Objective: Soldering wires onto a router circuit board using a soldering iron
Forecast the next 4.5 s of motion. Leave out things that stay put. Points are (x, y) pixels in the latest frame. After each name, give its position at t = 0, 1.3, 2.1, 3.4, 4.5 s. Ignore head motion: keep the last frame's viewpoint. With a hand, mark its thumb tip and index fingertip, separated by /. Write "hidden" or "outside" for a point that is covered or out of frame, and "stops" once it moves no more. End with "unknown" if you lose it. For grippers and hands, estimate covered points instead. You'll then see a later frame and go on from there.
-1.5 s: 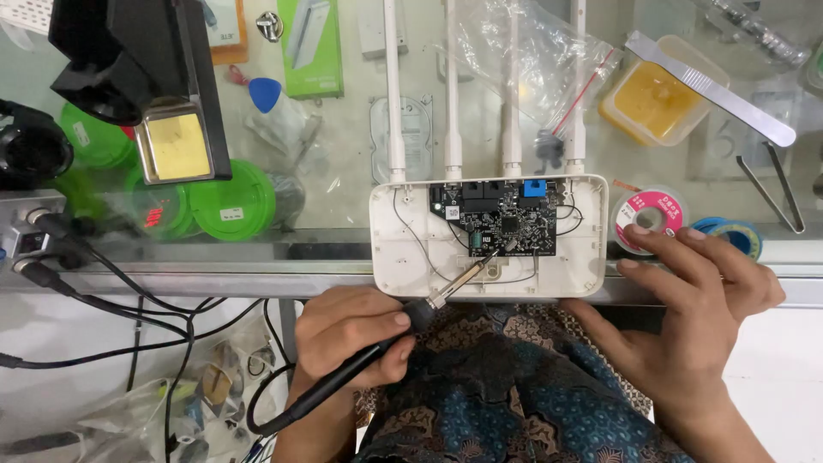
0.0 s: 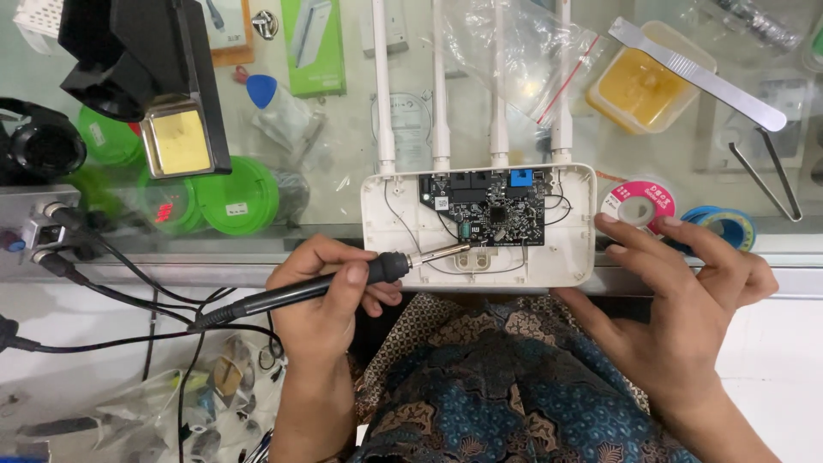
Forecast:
black-handled soldering iron: (364, 274) (363, 273) (354, 258) (408, 336) (396, 340)
left hand: (363, 262)/(368, 259) (364, 262)/(371, 255) (355, 250)/(362, 237) (423, 343)/(411, 329) (407, 349)/(400, 333)
right hand: (560, 278)/(622, 249) (556, 281)/(621, 250) (558, 277)/(620, 247) (563, 276)/(618, 243) (559, 276)/(611, 231)

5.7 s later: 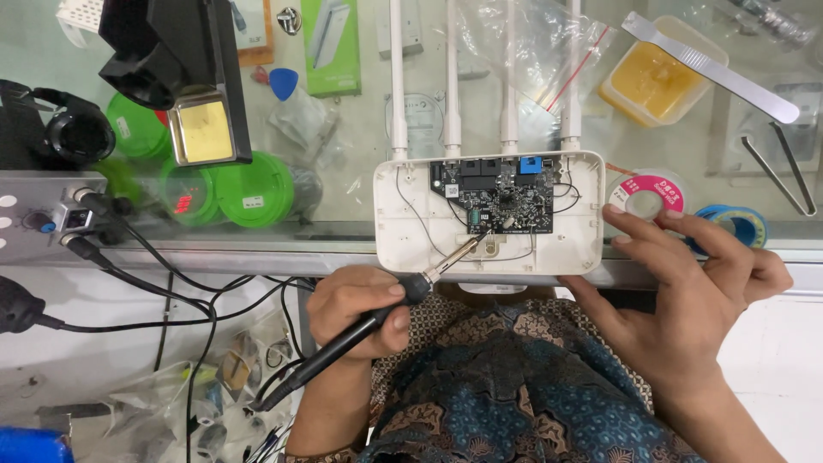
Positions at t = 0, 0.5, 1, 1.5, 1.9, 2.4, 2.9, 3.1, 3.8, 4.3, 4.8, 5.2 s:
black-handled soldering iron: (392, 304) (396, 303) (393, 301) (400, 306) (402, 309) (396, 305) (382, 288) (376, 283) (376, 271) (373, 272) stops
left hand: (403, 306)/(396, 292) (407, 304)/(400, 290) (402, 301)/(396, 289) (412, 313)/(405, 303) (407, 329)/(401, 298) (404, 321)/(406, 303) (383, 289)/(383, 274) (371, 272)/(383, 270) (359, 259)/(377, 263) (373, 268)/(372, 259) (358, 253)/(367, 265) (361, 253)/(370, 264)

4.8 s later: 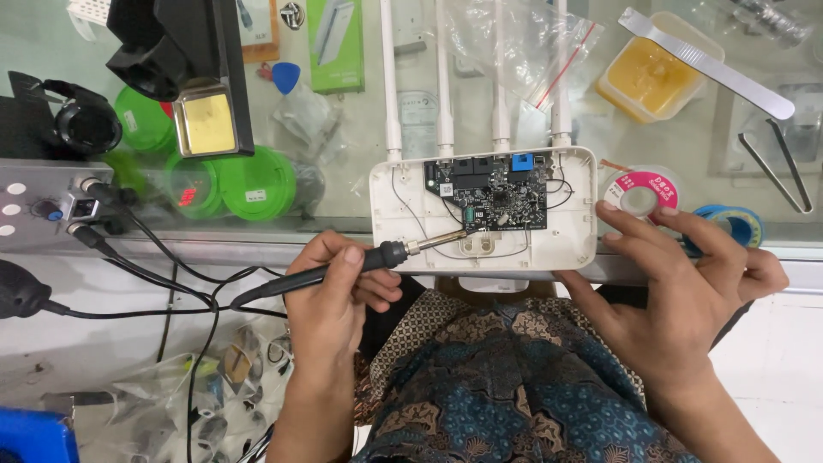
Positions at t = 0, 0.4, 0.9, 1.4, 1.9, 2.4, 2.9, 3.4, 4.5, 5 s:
black-handled soldering iron: (365, 261) (369, 259) (379, 284) (388, 297) (395, 304) (363, 292) (362, 287) (365, 286) (374, 282) (379, 278)
left hand: (356, 245)/(365, 258) (359, 246)/(368, 257) (377, 286)/(376, 271) (389, 308)/(386, 289) (404, 318)/(397, 297) (335, 331)/(365, 277) (372, 289)/(364, 272) (376, 291)/(367, 274) (389, 284)/(380, 268) (396, 283)/(386, 268)
right hand: (567, 256)/(614, 225) (563, 262)/(613, 229) (566, 261)/(613, 214) (566, 260)/(615, 224) (566, 260)/(616, 222) (560, 261)/(612, 213) (565, 268)/(623, 234) (568, 265)/(624, 239) (635, 260)/(697, 251) (677, 245)/(720, 234)

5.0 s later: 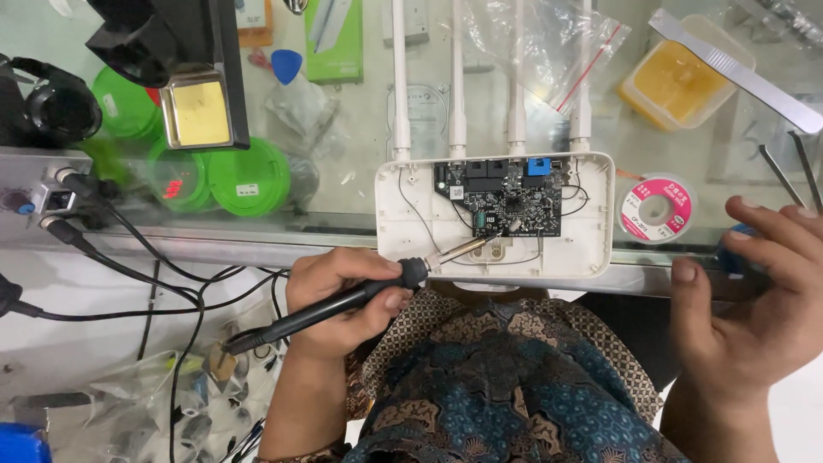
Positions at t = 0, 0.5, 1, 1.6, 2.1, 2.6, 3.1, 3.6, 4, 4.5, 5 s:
black-handled soldering iron: (385, 283) (381, 299) (397, 306) (488, 368) (632, 363) (651, 321) (652, 287) (655, 289) (652, 290) (648, 300) (635, 310)
left hand: (402, 289)/(391, 273) (398, 306)/(392, 292) (415, 311)/(409, 298) (499, 410)/(471, 411) outside/(589, 444) outside (323, 252)/(343, 246) (360, 207)/(362, 197) (366, 200)/(368, 194) stops
right hand: (691, 256)/(737, 247) (695, 266)/(729, 255) (695, 268)/(727, 257) (514, 397)/(516, 375) (603, 339)/(647, 354) (663, 341)/(662, 307) (665, 300)/(652, 268) (678, 296)/(658, 267) (670, 297)/(655, 267) (660, 320)/(658, 284) (645, 337)/(637, 311)

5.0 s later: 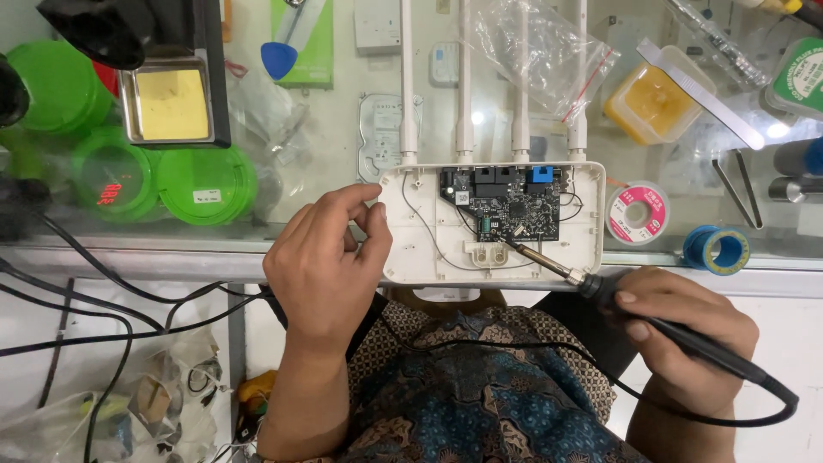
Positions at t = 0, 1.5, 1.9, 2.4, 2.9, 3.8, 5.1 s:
black-handled soldering iron: (622, 304) (590, 333) (599, 338) (586, 330) stops
right hand: (634, 327)/(624, 305) (587, 350)/(588, 333) (600, 354)/(600, 338) (582, 347)/(584, 327) (585, 354)/(588, 331) (600, 354)/(601, 316) (595, 358)/(598, 327)

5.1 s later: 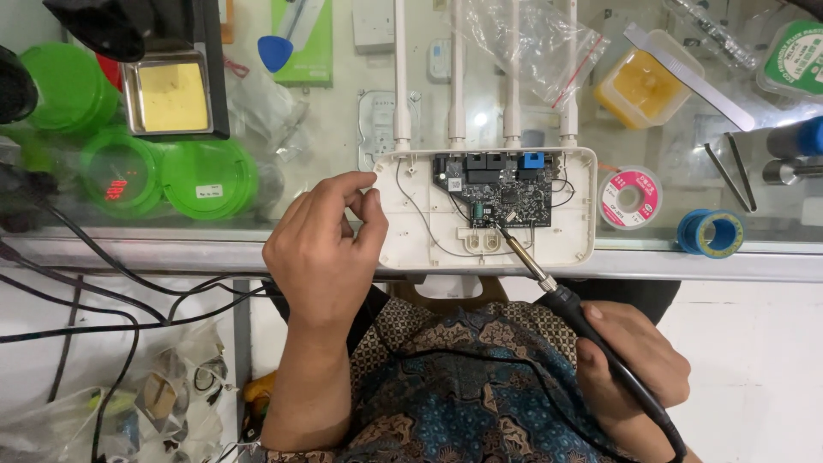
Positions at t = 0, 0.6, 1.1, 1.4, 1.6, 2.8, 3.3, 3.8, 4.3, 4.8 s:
black-handled soldering iron: (579, 322) (581, 326) (564, 325) (568, 328) (569, 330) (673, 337) (752, 382) (802, 353) (734, 220) (603, 206)
blue solder wire spool: (711, 233) (711, 233) (711, 233) (711, 233) (711, 233) (711, 233) (696, 226) (539, 181) (466, 240) (553, 243)
left hand: (358, 191)/(368, 182) (360, 192)/(367, 183) (358, 193)/(368, 182) (358, 193)/(369, 182) (358, 193)/(368, 182) (378, 178)/(375, 161) (699, 210)/(719, 232) (555, 216)/(522, 181) (468, 272)/(451, 263) (578, 302)/(564, 279)
right hand: (587, 345)/(591, 315) (590, 348)/(594, 320) (558, 344)/(571, 319) (559, 344)/(569, 324) (562, 348)/(572, 325) (685, 356)/(674, 319) (768, 407)/(766, 371) outside/(821, 334) (773, 273)/(749, 178) (654, 245)/(631, 178)

